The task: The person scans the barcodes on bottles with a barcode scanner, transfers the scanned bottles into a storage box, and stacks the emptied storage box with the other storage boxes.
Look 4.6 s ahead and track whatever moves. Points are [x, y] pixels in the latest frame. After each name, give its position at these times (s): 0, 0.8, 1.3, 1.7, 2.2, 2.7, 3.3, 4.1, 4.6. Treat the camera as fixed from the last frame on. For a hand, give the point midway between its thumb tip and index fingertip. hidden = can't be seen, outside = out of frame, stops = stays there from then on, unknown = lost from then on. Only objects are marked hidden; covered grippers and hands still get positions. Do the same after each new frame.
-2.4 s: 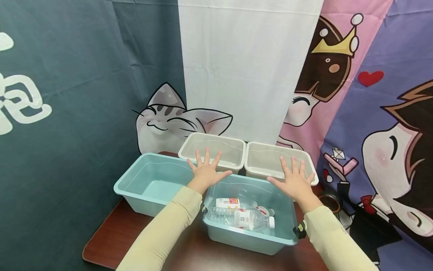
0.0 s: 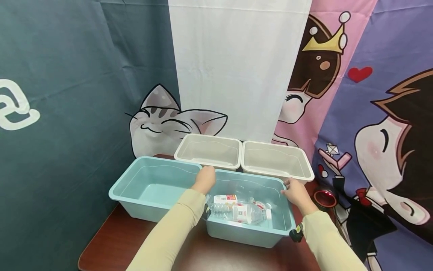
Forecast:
right hand: [284, 190] [284, 189] [286, 188] [288, 188] [289, 187] [289, 186] [289, 186] [285, 176] [277, 183]

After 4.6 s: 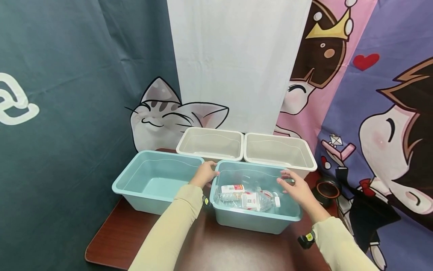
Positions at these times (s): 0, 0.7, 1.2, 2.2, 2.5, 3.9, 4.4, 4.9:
clear water bottle with red-white label and white cap: [248, 200] [248, 200] [248, 200] [247, 199] [249, 197] [256, 182] stops
left hand: [217, 169] [217, 169] [217, 169] [217, 169] [217, 169] [241, 166] [247, 176] [249, 182]
right hand: [279, 176] [272, 193] [271, 203] [271, 203] [273, 200] [279, 186] stops

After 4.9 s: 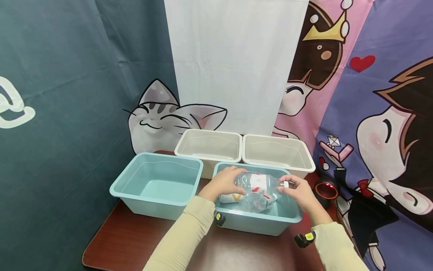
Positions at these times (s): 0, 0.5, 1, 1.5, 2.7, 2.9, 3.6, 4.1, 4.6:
clear water bottle with red-white label and white cap: [257, 183] [257, 182] [258, 173] [257, 162] [253, 166] stops
left hand: [247, 183] [248, 183] [248, 175] [249, 167] [249, 167] [250, 168] [252, 171] stops
right hand: [279, 186] [279, 184] [280, 171] [273, 163] [263, 162] [261, 164] stops

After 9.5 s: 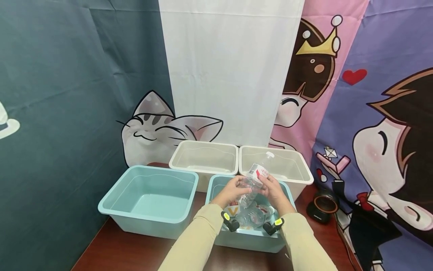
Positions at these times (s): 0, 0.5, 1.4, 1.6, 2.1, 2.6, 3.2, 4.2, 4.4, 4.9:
clear water bottle with red-white label and white cap: [254, 179] [255, 179] [261, 175] [264, 173] [272, 173] [281, 171] [296, 171] [322, 176] [324, 179] [326, 188]
left hand: [249, 185] [250, 186] [243, 180] [237, 176] [222, 175] [211, 181] [210, 186] [212, 189] stops
right hand: [258, 175] [259, 175] [264, 170] [269, 168] [277, 167] [287, 165] [301, 165] [327, 172] [329, 175] [330, 182]

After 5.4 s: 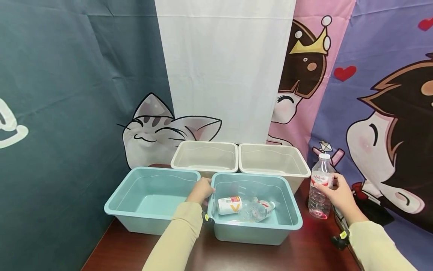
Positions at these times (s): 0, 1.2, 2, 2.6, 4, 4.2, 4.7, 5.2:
clear water bottle with red-white label and white cap: [321, 187] [328, 186] [325, 194] [322, 199] [321, 206] [320, 206] [323, 200] [324, 194]
right hand: [324, 181] [327, 185] [323, 192] [321, 197] [317, 205] [317, 205] [321, 199] [321, 192]

